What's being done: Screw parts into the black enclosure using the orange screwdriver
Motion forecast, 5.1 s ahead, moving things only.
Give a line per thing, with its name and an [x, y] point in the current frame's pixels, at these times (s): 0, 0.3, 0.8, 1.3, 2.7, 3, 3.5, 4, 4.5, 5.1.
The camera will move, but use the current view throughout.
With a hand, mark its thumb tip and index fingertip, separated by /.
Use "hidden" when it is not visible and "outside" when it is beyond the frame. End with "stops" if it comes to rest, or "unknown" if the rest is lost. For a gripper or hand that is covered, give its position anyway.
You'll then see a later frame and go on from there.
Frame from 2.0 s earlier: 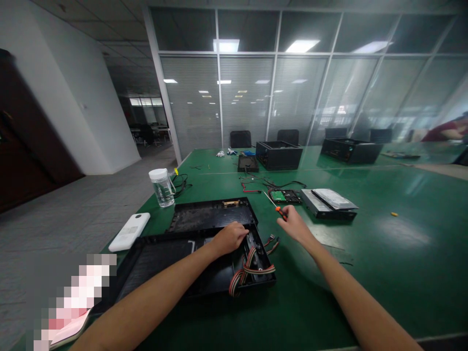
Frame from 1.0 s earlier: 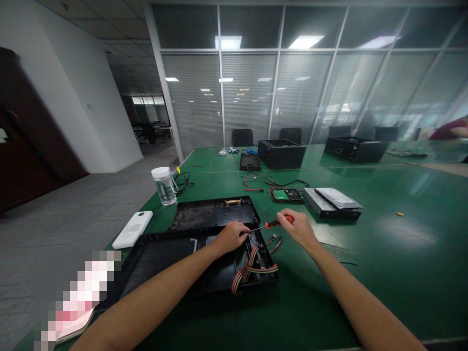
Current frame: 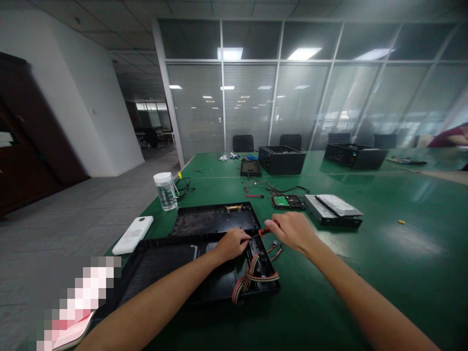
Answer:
orange and black screwdriver: [263, 232] [255, 229] [253, 226] [258, 226] [288, 332] outside [267, 257] [277, 250] [283, 236] [276, 235]
black enclosure panel with ribbon cables: [196, 269] [196, 269] [196, 269] [196, 269] [192, 275] [208, 294] [197, 257] [202, 228] [205, 222] [205, 222]
black enclosure panel with small circuit strip: [216, 219] [216, 219] [216, 219] [216, 219] [218, 219] [217, 224] [215, 225] [193, 290] [197, 273] [199, 275]
left hand: [249, 242]/[253, 242] [248, 242]/[251, 243] [247, 242]/[249, 245] [247, 242]/[250, 244] [222, 234]/[220, 231] [219, 242]/[221, 235] [213, 260]/[215, 254] [193, 338]/[198, 335] [191, 313]/[199, 307] [248, 251]/[248, 249]
right hand: [267, 223]/[277, 229] [245, 215]/[260, 218] [249, 211]/[256, 211] [259, 216]/[263, 215] [284, 320]/[275, 300] [309, 333]/[299, 319] [271, 259]/[264, 253] [275, 243]/[267, 232] [277, 234]/[272, 233] [267, 237]/[268, 242]

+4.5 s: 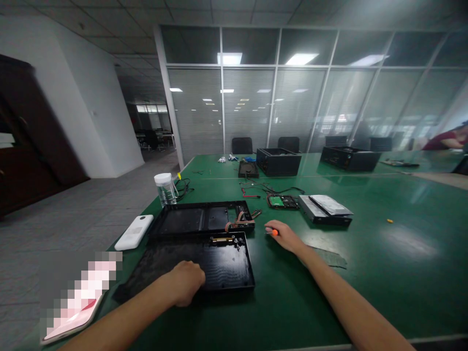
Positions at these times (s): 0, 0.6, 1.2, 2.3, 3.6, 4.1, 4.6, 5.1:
orange and black screwdriver: [274, 232] [267, 231] [249, 251] [261, 233] [251, 223] stops
left hand: [187, 299]/[195, 295] [241, 246]/[241, 245] [243, 241]/[243, 244] [242, 245]/[243, 240] stops
right hand: [268, 231]/[264, 230] [259, 233]/[260, 238] [252, 258]/[248, 252] [270, 223]/[271, 228] [248, 211]/[256, 213] [243, 214]/[251, 215] [248, 215]/[251, 212] [250, 214]/[252, 215]

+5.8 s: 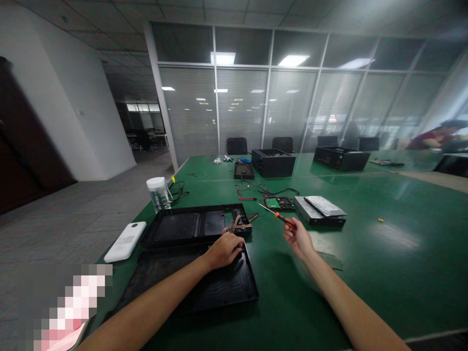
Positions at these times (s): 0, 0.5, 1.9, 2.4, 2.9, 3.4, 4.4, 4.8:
orange and black screwdriver: [278, 215] [303, 224] hidden [277, 223] [272, 231] [271, 231] [274, 227] [272, 217]
black enclosure panel with ribbon cables: [197, 226] [197, 226] [196, 270] [188, 280] [188, 276] [188, 273] stops
black enclosure panel with small circuit strip: [192, 279] [192, 279] hidden [208, 222] stops
left hand: [239, 249]/[244, 245] [241, 266]/[241, 264] [212, 313]/[209, 311] [206, 321]/[204, 308] [217, 244]/[218, 247] [236, 240]/[238, 239] [238, 242]/[245, 244] [239, 243]/[243, 243]

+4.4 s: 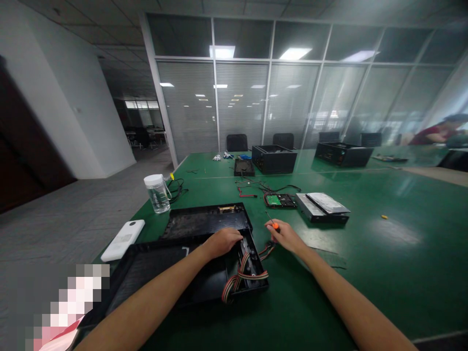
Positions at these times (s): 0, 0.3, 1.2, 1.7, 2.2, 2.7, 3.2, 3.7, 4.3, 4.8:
orange and black screwdriver: [276, 225] [273, 215] [260, 230] [247, 227] [245, 228] [250, 227] [296, 208] [264, 274] [291, 326] [260, 264]
black enclosure panel with ribbon cables: [186, 272] [186, 272] [186, 272] [186, 272] [186, 272] [186, 272] [186, 272] [185, 275] [204, 285] [185, 264]
left hand: [239, 241]/[245, 242] [239, 242]/[243, 242] [238, 241]/[242, 241] [238, 242]/[241, 241] [238, 242]/[240, 241] [238, 242]/[241, 241] [238, 238]/[241, 238] [223, 248]/[217, 248] [216, 240]/[218, 235] [210, 248]/[209, 244]
right hand: [270, 228]/[266, 229] [275, 227]/[275, 216] [271, 222]/[271, 225] [247, 219]/[247, 215] [240, 216]/[250, 215] [253, 217]/[262, 222] [286, 216]/[288, 219] [270, 278]/[266, 278] [299, 323]/[286, 313] [264, 268]/[260, 262]

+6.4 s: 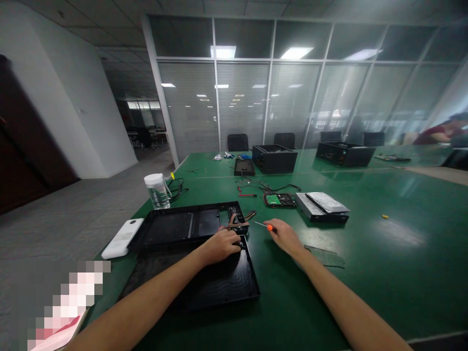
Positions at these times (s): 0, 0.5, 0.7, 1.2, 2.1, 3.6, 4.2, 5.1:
orange and black screwdriver: [269, 227] [269, 227] [269, 221] [272, 232] [260, 233] [266, 218] [281, 225] [262, 280]
black enclosure panel with small circuit strip: [189, 276] [189, 276] [189, 276] [189, 276] [189, 276] [189, 276] [189, 276] [203, 263]
left hand: [237, 249]/[239, 251] [241, 245]/[240, 248] [240, 247]/[241, 250] [238, 247]/[242, 243] [238, 247]/[242, 239] [238, 247]/[240, 245] [245, 258]/[247, 253] [207, 241]/[203, 237]
right hand: [270, 229]/[264, 225] [268, 229]/[262, 226] [267, 226]/[266, 224] [281, 215]/[280, 220] [269, 222]/[269, 225] [279, 209]/[281, 220] [269, 225]/[269, 238] [268, 283]/[264, 278]

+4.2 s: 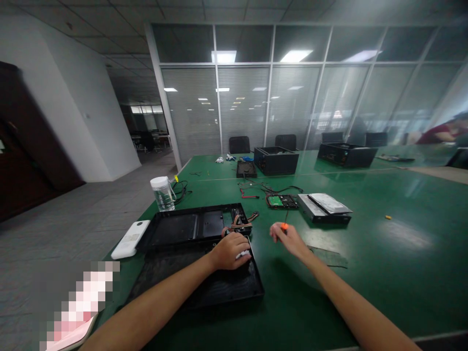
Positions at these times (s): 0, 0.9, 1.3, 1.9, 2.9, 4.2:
orange and black screwdriver: [284, 226] [267, 280] [275, 253] [284, 225] [272, 232] [275, 224]
black enclosure panel with ribbon cables: [195, 227] [192, 223] [196, 275] stops
black enclosure panel with small circuit strip: [195, 276] [210, 264] [210, 245] [212, 222] stops
left hand: [250, 259]/[252, 254] [213, 242]/[210, 238] [210, 320]/[209, 311] [214, 311]/[214, 299] [241, 240]/[241, 240] [244, 240]/[247, 240]
right hand: [273, 226]/[273, 238] [273, 283]/[269, 278] unknown

